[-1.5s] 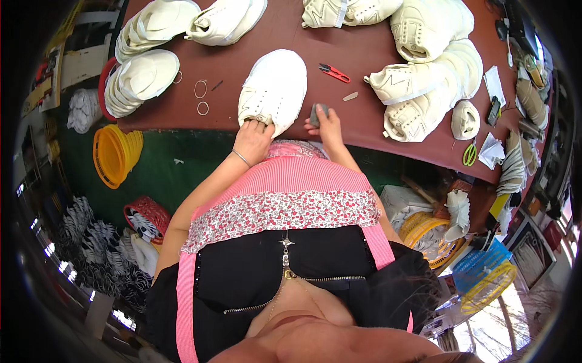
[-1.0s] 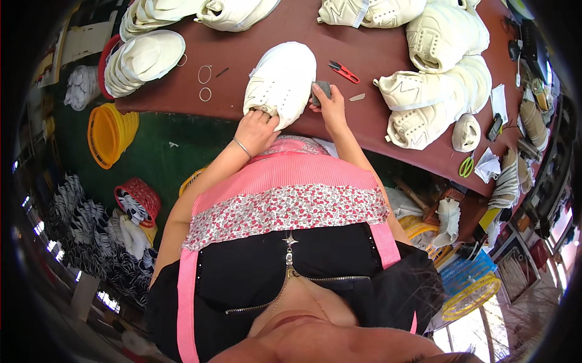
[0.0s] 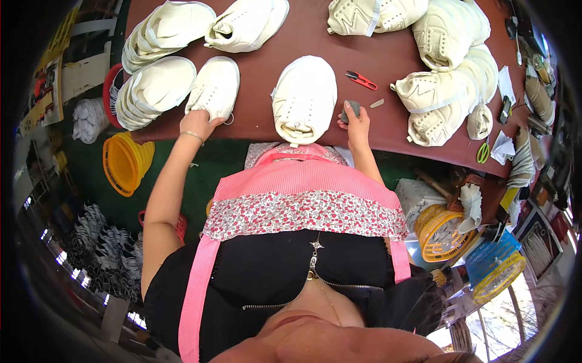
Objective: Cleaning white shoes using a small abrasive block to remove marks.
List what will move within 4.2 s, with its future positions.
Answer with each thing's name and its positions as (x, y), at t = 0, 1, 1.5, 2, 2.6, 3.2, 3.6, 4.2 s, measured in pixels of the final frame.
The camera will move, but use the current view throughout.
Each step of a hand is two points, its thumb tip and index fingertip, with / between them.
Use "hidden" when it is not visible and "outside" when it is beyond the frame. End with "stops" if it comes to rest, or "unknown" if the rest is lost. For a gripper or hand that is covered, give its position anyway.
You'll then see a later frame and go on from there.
small grey abrasive block: (350, 111) (353, 112) (340, 54) (385, 81) (342, 84) (360, 102) (368, 106) (409, 94)
white shoe upper: (246, 23) (270, 22) (323, 80) (345, 94) (350, 95) (359, 87) (371, 86) (370, 99)
left hand: (220, 115)/(204, 121) (257, 33)/(256, 21) (320, 95)/(319, 69) (331, 117)/(323, 85) (340, 116)/(340, 84) (344, 116)/(340, 83) (352, 116)/(344, 81) (356, 119)/(339, 78)
right hand: (346, 103)/(346, 107) (350, 105)/(350, 109) (336, 46)/(347, 57) (383, 70)/(379, 85) (340, 73)/(348, 86) (359, 94)/(364, 106) (365, 99)/(371, 110) (408, 82)/(404, 96)

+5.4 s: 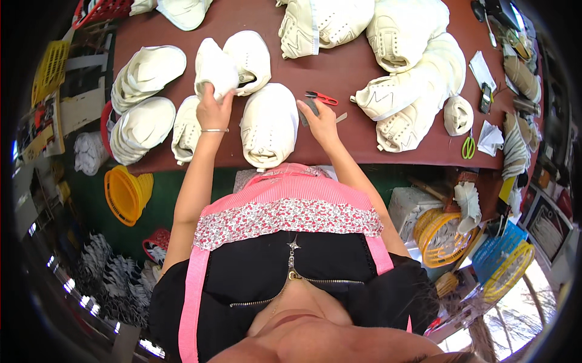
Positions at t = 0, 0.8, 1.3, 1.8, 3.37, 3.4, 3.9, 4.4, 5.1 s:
small grey abrasive block: (307, 110) (262, 58) (317, 110) (316, 119) (294, 112) (299, 113) (293, 108) (309, 137) (313, 135)
white shoe upper: (216, 69) (224, 38) (202, 34) (185, 15) (185, 15) (185, 15) (185, 15) hidden hidden
white shoe upper: (249, 60) (255, 66) (247, 65) (242, 64) (212, 54) stops
white shoe upper: (269, 125) (269, 125) (269, 125) (269, 125) (274, 121) (273, 121) (273, 121) (270, 125) (227, 104)
left hand: (232, 91)/(219, 87) (251, 67)/(248, 54) (203, 43)/(198, 40) (244, 99)/(241, 89) (275, 135)/(266, 105) (275, 135)/(266, 105) (274, 135)/(265, 106) (261, 166)/(260, 157) (215, 121)/(213, 109)
right hand: (301, 102)/(305, 109) (260, 66)/(269, 69) (314, 100)/(321, 106) (311, 111)/(315, 118) (287, 115)/(297, 116) (293, 116)/(302, 117) (286, 110)/(296, 111) (307, 128)/(304, 131) (317, 123)/(312, 123)

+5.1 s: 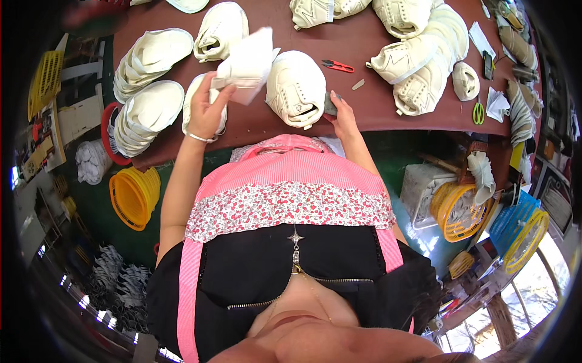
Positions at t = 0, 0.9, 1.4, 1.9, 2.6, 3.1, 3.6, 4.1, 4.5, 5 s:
small grey abrasive block: (329, 105) (321, 104) (316, 93) (316, 118) (341, 106) (287, 79) (314, 73) (333, 114) (321, 102) (319, 80)
white shoe upper: (247, 65) (216, 31) stops
white shoe upper: (296, 88) (288, 88) (225, 74) (233, 87) (228, 92) (230, 79) (230, 80) (286, 103) (277, 95) (283, 91)
white shoe upper: hidden hidden (282, 83) (287, 92) (287, 92) (290, 97) (292, 97) hidden hidden hidden
left hand: (233, 86)/(231, 74) (285, 119)/(280, 112) (203, 76)/(212, 71) (232, 105)/(224, 99) (238, 118)/(227, 111) (272, 99)/(254, 83) (272, 96)/(254, 81) (291, 150)/(285, 138) (290, 141)/(282, 131) (298, 143)/(297, 128)
right hand: (333, 92)/(327, 94) (323, 92)/(315, 94) (319, 80)/(312, 79) (317, 106)/(310, 107) (341, 96)/(337, 101) (283, 84)/(293, 82) (309, 74)/(318, 75) (331, 103)/(328, 109) (317, 93)/(313, 98) (314, 71)/(310, 78)

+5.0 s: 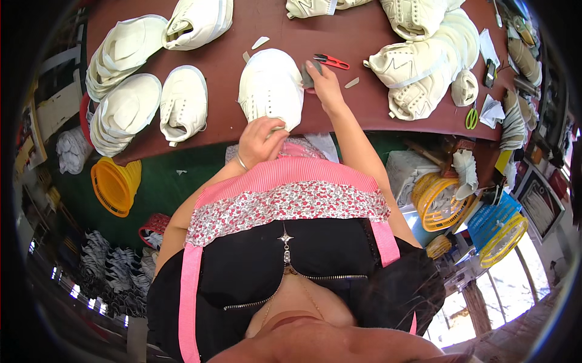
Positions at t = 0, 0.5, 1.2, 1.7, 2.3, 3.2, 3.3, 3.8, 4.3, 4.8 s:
small grey abrasive block: (310, 74) (277, 95) (299, 96) (297, 88) (278, 80) (244, 95) (241, 96) (306, 98) (336, 81) (310, 90)
white shoe upper: (271, 88) (269, 92) (270, 91) (270, 92) (272, 90) (270, 94) (275, 88) (275, 91) (277, 89) (254, 93)
left hand: (284, 144)/(284, 130) (284, 117)/(250, 81) stops
right hand: (306, 64)/(301, 71) (272, 98)/(283, 97) (292, 99)/(302, 99) (289, 93)/(301, 93) (272, 87)/(283, 84) (263, 65)/(272, 64) (245, 104)/(251, 99) (298, 99)/(311, 100) (331, 74)/(338, 82) (313, 79)/(298, 78)

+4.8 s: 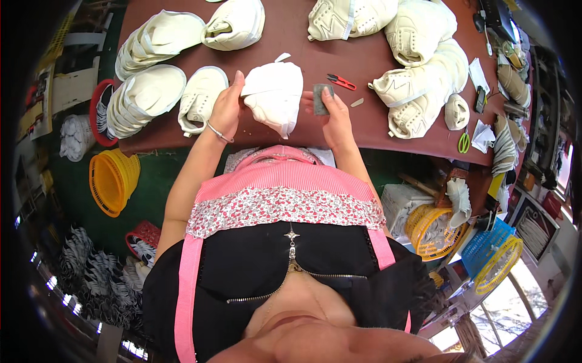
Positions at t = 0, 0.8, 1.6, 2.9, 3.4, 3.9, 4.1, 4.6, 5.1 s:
small grey abrasive block: (323, 99) (305, 112) (335, 124) (359, 112) (351, 110) (343, 109) stops
white shoe upper: (274, 96) (201, 99) (204, 93) stops
white shoe upper: (403, 85) (403, 85) (403, 85) hidden (397, 80) (370, 89) (329, 82) (284, 86) (284, 79)
white shoe upper: hidden hidden hidden (427, 101) (457, 114) stops
white shoe upper: hidden hidden hidden hidden (399, 110) (396, 111) (373, 103) (349, 95) (374, 101)
left hand: (240, 73)/(258, 77) (193, 138)/(194, 132) (320, 43)/(310, 35) (349, 120)/(365, 111) (364, 105)/(360, 92) (340, 127)/(334, 121) (308, 127)/(307, 123) (278, 127)/(282, 120) (274, 119)/(274, 106)
right hand: (327, 89)/(313, 88) (300, 106)/(299, 113) (331, 118)/(331, 126) (432, 115)/(436, 108) (448, 127)/(452, 132) (406, 121)/(403, 114) (394, 116)/(389, 106) (350, 117)/(374, 112) (397, 122)/(403, 119)

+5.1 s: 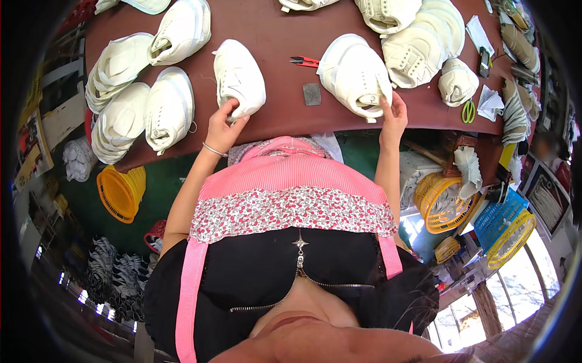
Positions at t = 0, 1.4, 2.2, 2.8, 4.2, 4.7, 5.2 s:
small grey abrasive block: (312, 93) (312, 93) (312, 93) (312, 93) (295, 85) outside (277, 55)
white shoe upper: (239, 78) (166, 95) (150, 50) (172, 38) hidden hidden hidden
white shoe upper: (356, 76) (280, 91) (263, 87) (258, 88) (191, 26) (203, 28) (194, 25)
white shoe upper: (333, 65) (348, 68) stops
left hand: (243, 117)/(240, 104) (181, 142)/(180, 135) (158, 82)/(149, 74) (257, 134)/(248, 119) (192, 66)/(183, 58) (208, 57)/(200, 55) (195, 52)/(185, 55)
right hand: (383, 99)/(391, 93) (298, 103)/(303, 92) (288, 97)/(281, 84) (283, 85)/(268, 79) (287, 82)/(296, 75) outside (263, 59)/(280, 51)

